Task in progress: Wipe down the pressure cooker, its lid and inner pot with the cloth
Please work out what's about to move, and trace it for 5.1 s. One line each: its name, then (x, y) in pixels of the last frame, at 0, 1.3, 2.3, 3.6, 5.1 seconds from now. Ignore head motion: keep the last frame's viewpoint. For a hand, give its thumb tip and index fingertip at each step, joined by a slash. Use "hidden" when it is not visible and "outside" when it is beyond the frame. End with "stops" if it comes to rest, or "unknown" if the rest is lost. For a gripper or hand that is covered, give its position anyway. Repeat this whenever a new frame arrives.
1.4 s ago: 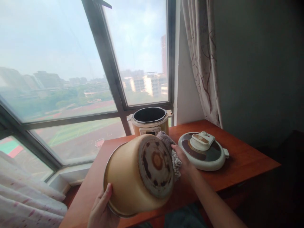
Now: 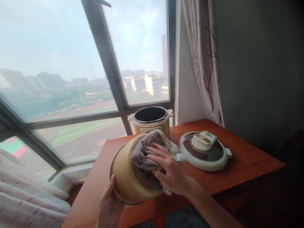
gold inner pot: (133, 171) (133, 157) (149, 172) (155, 166) (155, 172)
grey patterned cloth: (153, 155) (143, 178) (175, 149) (185, 159) (189, 173)
left hand: (114, 179)/(118, 166) (114, 177)/(116, 168) (134, 197)/(136, 201) (157, 197)/(159, 199) (134, 164)/(129, 173)
right hand: (154, 172)/(144, 159) (140, 219)/(125, 200) (172, 140)/(168, 144) (183, 143)/(179, 146) (177, 154)/(179, 146)

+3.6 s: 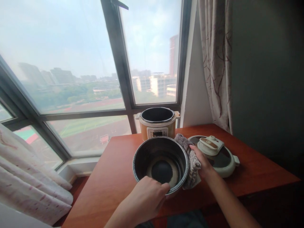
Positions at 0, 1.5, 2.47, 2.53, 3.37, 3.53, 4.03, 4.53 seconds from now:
gold inner pot: (161, 166) (160, 172) (150, 106) (150, 102) (157, 107) (157, 108) (158, 109) (158, 112)
grey patterned cloth: (191, 161) (194, 177) (191, 146) (189, 148) (156, 167) (153, 181) (157, 180) (157, 180)
left hand: (162, 196)/(163, 199) (140, 162)/(135, 170) unknown
right hand: (189, 146)/(186, 148) (183, 156)/(185, 148) (188, 130)/(186, 126) (185, 133)/(183, 129) (163, 147)/(160, 144) (162, 161)/(159, 159) (174, 101)/(173, 104) (170, 109)/(172, 108)

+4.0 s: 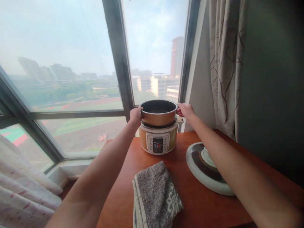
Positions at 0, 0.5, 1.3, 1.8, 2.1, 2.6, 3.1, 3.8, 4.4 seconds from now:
gold inner pot: (159, 113) (159, 115) (158, 118) (159, 120) (159, 120) (159, 120) (159, 120) (159, 120) hidden
white and brown cooker lid: (214, 168) (214, 168) (214, 168) (214, 168) (214, 168) (214, 168) (215, 168) (207, 128) (151, 118)
left hand: (143, 108)/(140, 110) (144, 112)/(142, 114) (143, 119)/(141, 123) (143, 122)/(140, 127) (143, 122)/(140, 127) (138, 141)/(140, 140) (139, 139)/(137, 136) (139, 128)/(140, 128) (141, 127)/(142, 125)
right hand: (177, 104)/(176, 108) (173, 112)/(174, 112) (173, 119)/(174, 118) (174, 121)/(175, 121) (175, 121)/(175, 121) (204, 136)/(204, 134) (206, 152)/(210, 151) (210, 111)/(216, 108) (154, 106)/(160, 101)

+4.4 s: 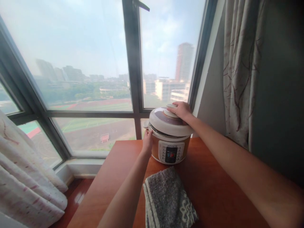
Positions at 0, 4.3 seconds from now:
white and brown cooker lid: (171, 121) (231, 139)
left hand: (153, 130)/(153, 128) (183, 215)/(181, 188)

